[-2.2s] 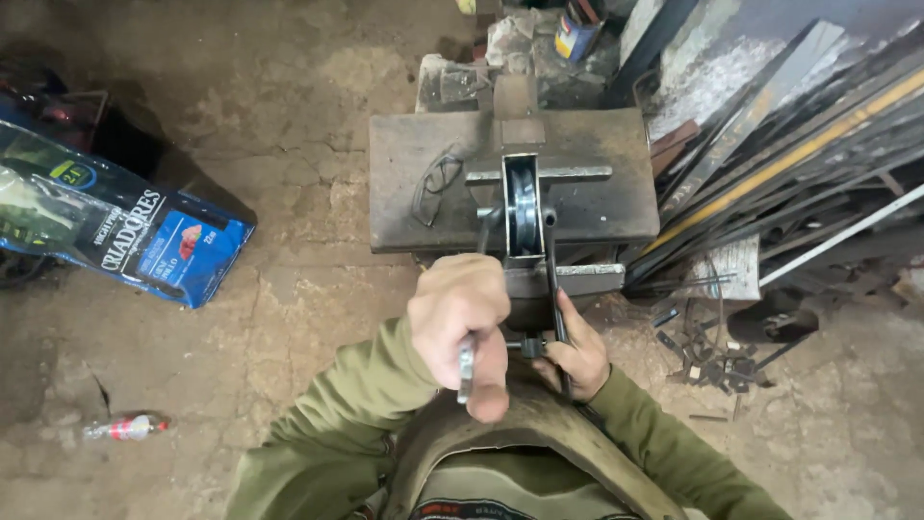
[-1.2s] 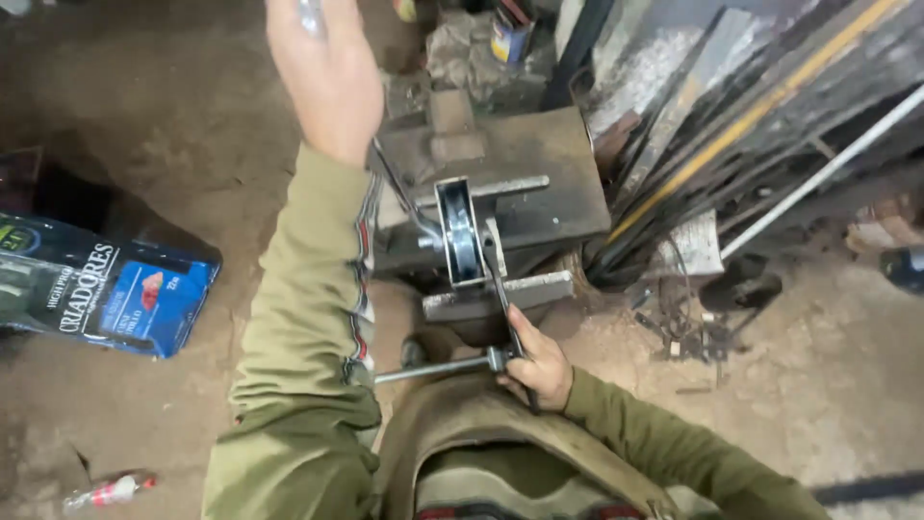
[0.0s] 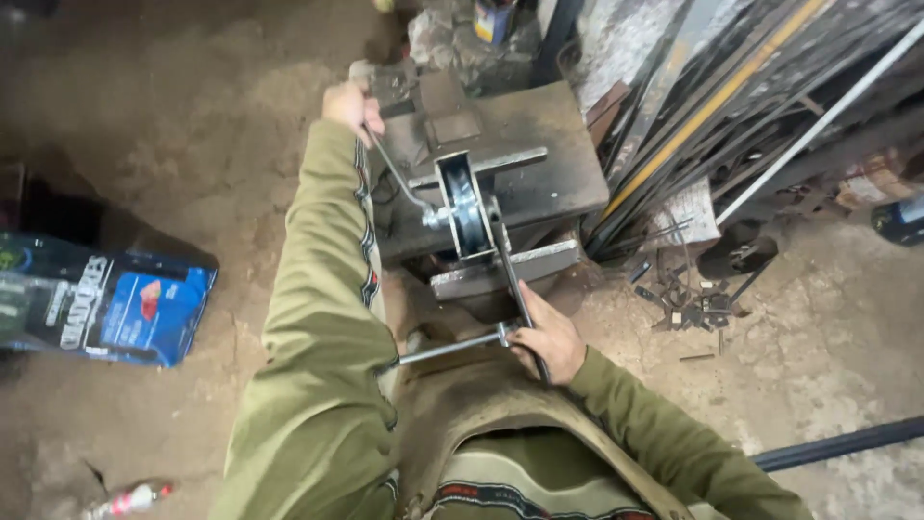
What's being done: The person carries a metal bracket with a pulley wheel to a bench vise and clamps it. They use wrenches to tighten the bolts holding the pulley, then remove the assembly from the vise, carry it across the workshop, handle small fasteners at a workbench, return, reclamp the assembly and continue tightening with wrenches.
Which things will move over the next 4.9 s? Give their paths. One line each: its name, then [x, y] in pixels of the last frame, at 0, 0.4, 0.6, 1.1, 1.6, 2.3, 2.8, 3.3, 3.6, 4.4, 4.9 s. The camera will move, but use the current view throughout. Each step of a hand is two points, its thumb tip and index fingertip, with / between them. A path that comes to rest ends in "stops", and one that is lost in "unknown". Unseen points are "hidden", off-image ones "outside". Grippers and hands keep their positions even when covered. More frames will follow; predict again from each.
silver combination wrench: [384, 156] [356, 284] [369, 321] [417, 320] [436, 331] [350, 231] [413, 173] [336, 191] [374, 302] [428, 323] [448, 329]
dark adjustable wrench: [517, 292] [523, 301] [523, 296] [523, 295] [534, 295] [530, 290] [531, 301] [529, 300] [530, 298] [533, 297] [542, 290]
small steel hex nut: [440, 217] [432, 236] [432, 236] [434, 238] [439, 233] [455, 230] [460, 229] [449, 222] [449, 222] [450, 217] [460, 217]
left hand: [361, 89]/[375, 90] [278, 306]/[324, 298] [331, 465]/[359, 393] [414, 473]/[422, 412] [444, 455]/[444, 414] [376, 181]/[378, 189] [388, 109]/[399, 124] [260, 102]/[290, 128] [297, 412]/[344, 366] [408, 494]/[436, 407] [481, 485]/[466, 394]
right hand: [515, 341]/[514, 334] [517, 348]/[519, 341] [513, 348]/[519, 339] [511, 351]/[521, 338] [524, 350]/[528, 343] [522, 348]/[529, 342] [524, 354]/[529, 347] [522, 360]/[527, 346] [517, 360]/[529, 345] [521, 357]/[531, 341] [532, 353]/[538, 349]

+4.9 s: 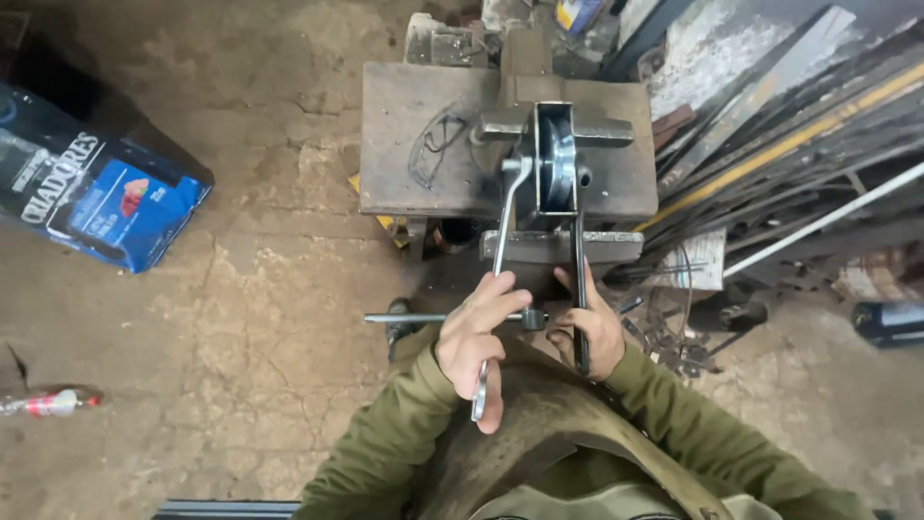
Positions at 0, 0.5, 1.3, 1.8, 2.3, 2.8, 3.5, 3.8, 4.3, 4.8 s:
silver combination wrench: [497, 267] [425, 215] [360, 168] [390, 159] [402, 131] stops
dark adjustable wrench: [580, 267] [576, 272] [689, 236] [617, 173] [619, 151] stops
small steel hex nut: [524, 166] [522, 166] [519, 167] [519, 167] [517, 169] [515, 170] [515, 173] [510, 174] stops
right hand: [551, 328]/[560, 325] [548, 325]/[563, 319] [676, 284]/[665, 277] [614, 215]/[602, 200] [589, 166]/[586, 177] [578, 166]/[575, 162] [572, 159]/[574, 175] stops

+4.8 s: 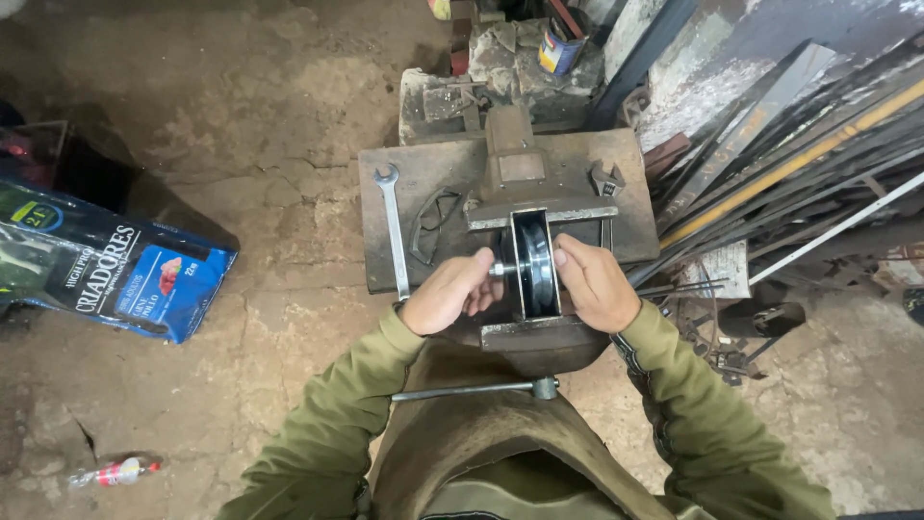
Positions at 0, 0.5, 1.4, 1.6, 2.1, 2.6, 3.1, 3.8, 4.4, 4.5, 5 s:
left hand: [482, 249]/[495, 288] [497, 257]/[494, 278] [494, 251]/[491, 296] [495, 249]/[491, 293] [498, 250]/[494, 291] [497, 254]/[492, 298] [495, 247]/[490, 302] [495, 249]/[480, 314] [486, 246]/[487, 288] [489, 252]/[486, 294] [475, 264]/[488, 267]

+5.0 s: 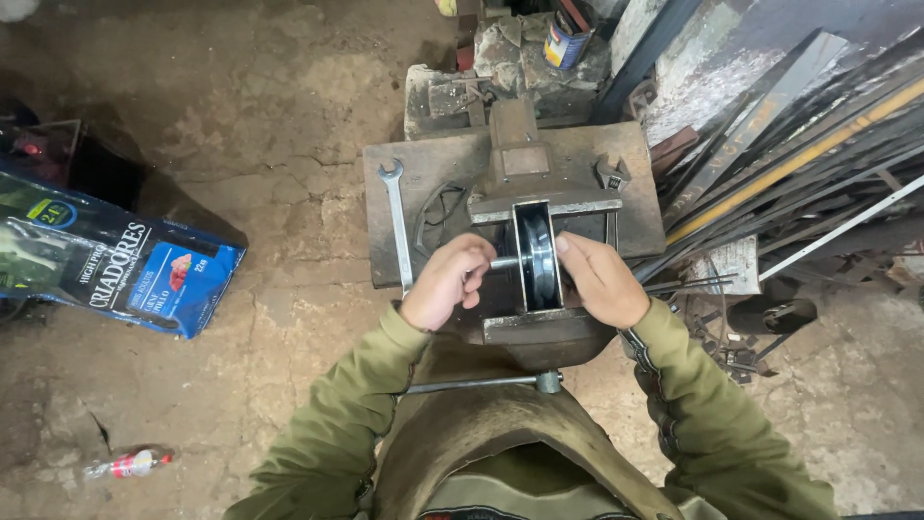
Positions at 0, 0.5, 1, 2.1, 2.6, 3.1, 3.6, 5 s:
steel axle bolt: [505, 263] hidden hidden [611, 265] [633, 225] [579, 223] [599, 234] [599, 234]
left hand: [477, 257]/[490, 260] [543, 301]/[533, 211] [534, 293]/[513, 243] [536, 300]/[507, 231] [537, 301]/[509, 228] [532, 301]/[503, 227] [528, 302]/[502, 234] [493, 315]/[498, 271]
right hand: [559, 241]/[550, 263] [561, 240]/[561, 260] [559, 243]/[558, 251] [635, 249]/[606, 275] [625, 234]/[627, 227] [585, 230]/[592, 215] [505, 318]/[550, 248] [511, 285]/[531, 258]

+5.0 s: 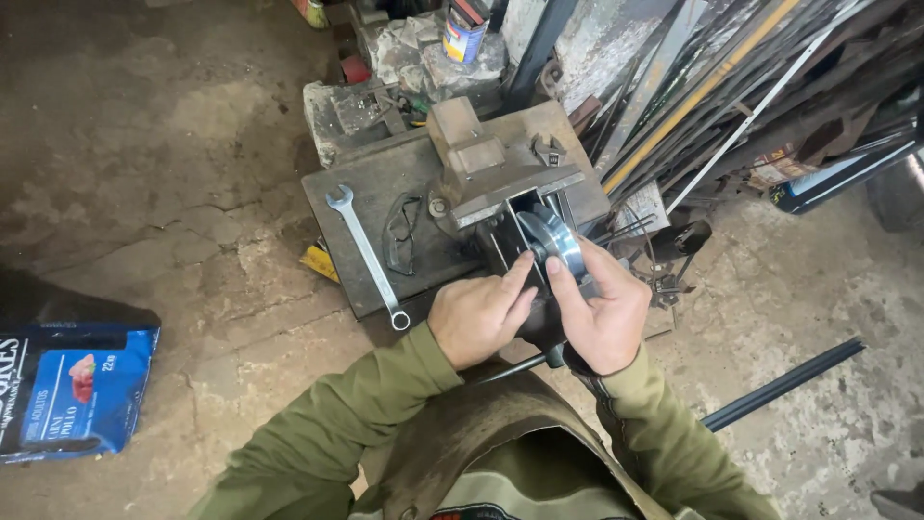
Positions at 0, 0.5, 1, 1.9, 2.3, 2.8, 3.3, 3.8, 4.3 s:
steel pulley wheel: [552, 243] [631, 263] [692, 379] [694, 411] [693, 410] [600, 400] [335, 461] [180, 375] [14, 253]
steel axle bolt: [571, 200] [571, 200] [571, 200] hidden hidden [633, 297] outside outside outside
left hand: [533, 296]/[532, 252] [616, 287]/[610, 260] [704, 374]/[677, 363] [536, 208]/[526, 208] [566, 196]/[558, 196] [562, 314]/[538, 305] outside [75, 456]/[97, 474] outside
right hand: [556, 260]/[567, 230] [672, 265]/[643, 244] [680, 375]/[657, 367] [705, 411]/[678, 392] [703, 405]/[676, 390] [605, 397]/[580, 388] [332, 461]/[319, 447] [179, 383]/[174, 367] [19, 255]/[21, 245]

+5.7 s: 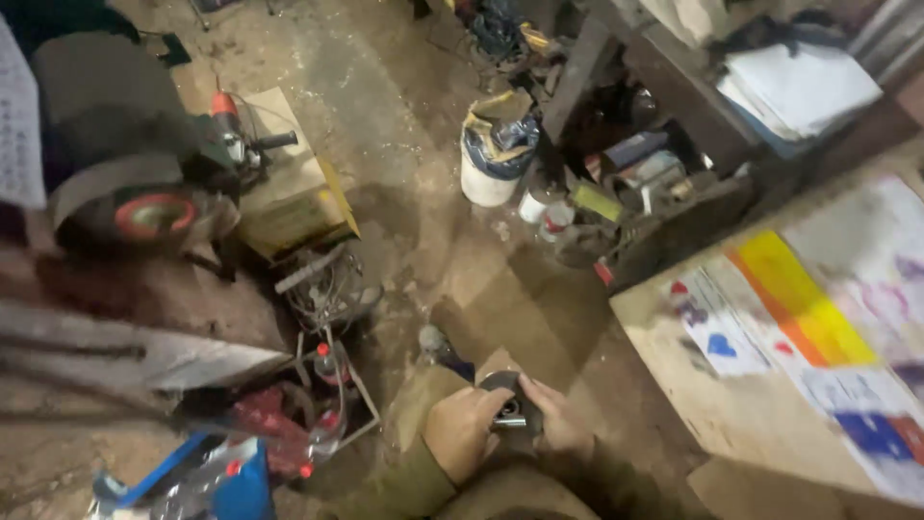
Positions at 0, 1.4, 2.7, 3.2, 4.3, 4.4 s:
steel pulley wheel: [510, 404] outside outside outside outside outside
steel axle bolt: [510, 422] outside outside outside outside outside
left hand: [495, 436]/[509, 399] outside outside outside outside outside
right hand: [525, 422]/[514, 380] outside outside outside outside outside

